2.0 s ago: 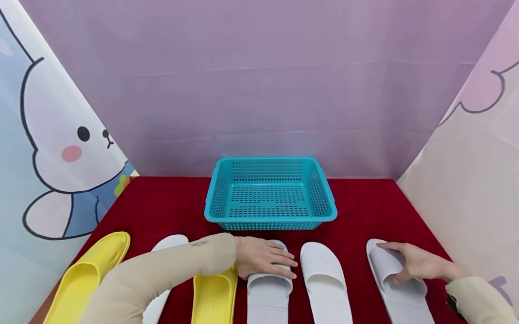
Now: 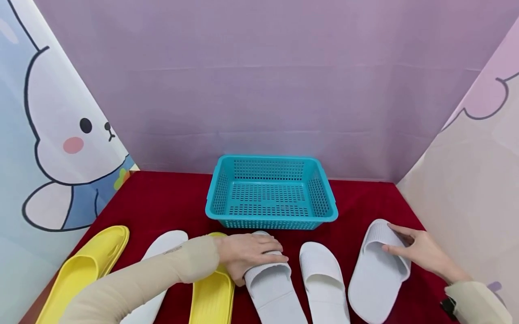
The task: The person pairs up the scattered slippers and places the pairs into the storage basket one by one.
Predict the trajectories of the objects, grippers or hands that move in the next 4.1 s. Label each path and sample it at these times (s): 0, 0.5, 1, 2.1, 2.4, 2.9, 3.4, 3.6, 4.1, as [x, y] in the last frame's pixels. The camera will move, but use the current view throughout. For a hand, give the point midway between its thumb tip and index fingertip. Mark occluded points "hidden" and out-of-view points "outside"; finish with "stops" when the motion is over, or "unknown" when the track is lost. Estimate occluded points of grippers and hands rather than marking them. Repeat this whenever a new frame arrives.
light gray slipper: [271, 285] [274, 283] [279, 275] [275, 231] [269, 218] [259, 198] [261, 193] stops
light gray slipper: [380, 271] [375, 251] [369, 237] [369, 201] [370, 190] [359, 184] [343, 181] [334, 183] [322, 183]
left hand: [266, 274] [265, 270] [263, 262] [259, 227] [254, 216] [245, 198] [247, 193] stops
right hand: [386, 236] [390, 219] [389, 208] [400, 176] [401, 167] [390, 162] [371, 160] [364, 161] [352, 160]

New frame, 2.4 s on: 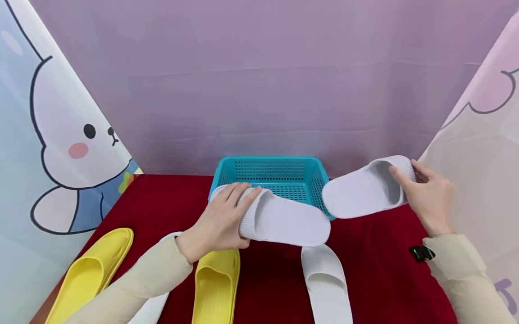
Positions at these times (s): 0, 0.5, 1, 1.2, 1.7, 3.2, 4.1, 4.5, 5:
light gray slipper: [268, 217] [259, 198] [261, 193] stops
light gray slipper: [369, 188] [357, 182] [341, 180] [333, 181] [321, 181] [300, 185] [290, 184] [288, 184] [286, 183]
left hand: [254, 215] [246, 198] [247, 194] [247, 193] [250, 192] [259, 192] [263, 192] stops
right hand: [400, 165] [388, 160] [370, 158] [362, 159] [350, 159] [324, 166] [313, 172] [310, 173] [305, 174]

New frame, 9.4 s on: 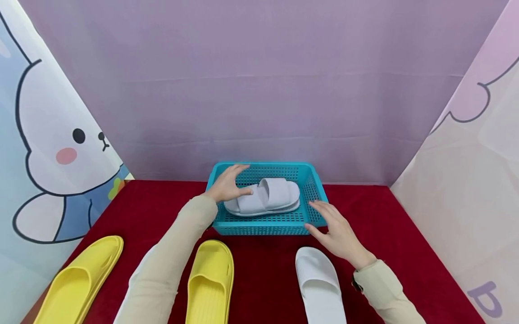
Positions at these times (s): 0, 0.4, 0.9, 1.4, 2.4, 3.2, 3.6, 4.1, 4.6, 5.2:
white slipper: [139, 272] [139, 272] [139, 272] [139, 272] [139, 272] [140, 294] [144, 284] [146, 283] [143, 285] [152, 285]
left hand: [250, 178] [250, 180] [249, 183] [236, 206] [177, 261] [156, 273] [157, 279] [158, 277] [153, 276] [156, 280]
right hand: [307, 216] [307, 219] [309, 222] [317, 232] [313, 260] [311, 269] [312, 270] [311, 270] [311, 269] [316, 262]

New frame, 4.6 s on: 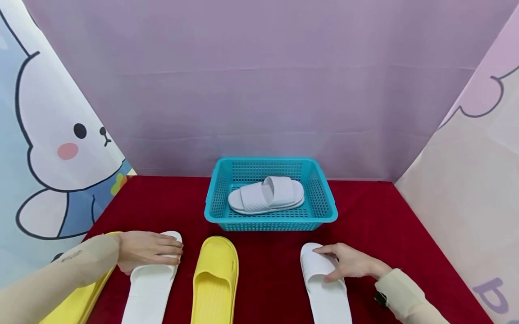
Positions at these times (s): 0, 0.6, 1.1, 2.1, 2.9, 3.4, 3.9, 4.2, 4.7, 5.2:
white slipper: [152, 283] [160, 285] [165, 289] [204, 231] [234, 215] [243, 210] [249, 209] [254, 208] [260, 207] [260, 207]
white slipper: [326, 290] [326, 283] [327, 280] [331, 259] [325, 236] [322, 225] [320, 218] [322, 212] [319, 199] [316, 199]
left hand: [158, 273] [161, 277] [160, 280] [190, 224] [219, 212] [227, 208] [235, 208] [241, 207] [250, 205] [253, 205]
right hand: [317, 266] [322, 259] [324, 256] [339, 224] [345, 207] [344, 200] [343, 195] [343, 192] [340, 185] [337, 184]

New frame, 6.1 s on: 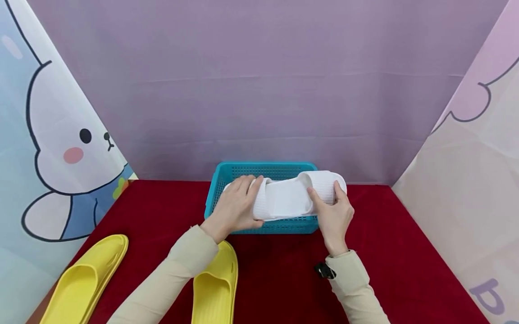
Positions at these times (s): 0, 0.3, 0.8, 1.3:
white slipper: [298, 196] [296, 197] [289, 194] [284, 193]
right hand: [322, 184] [319, 186] [310, 184] [304, 185]

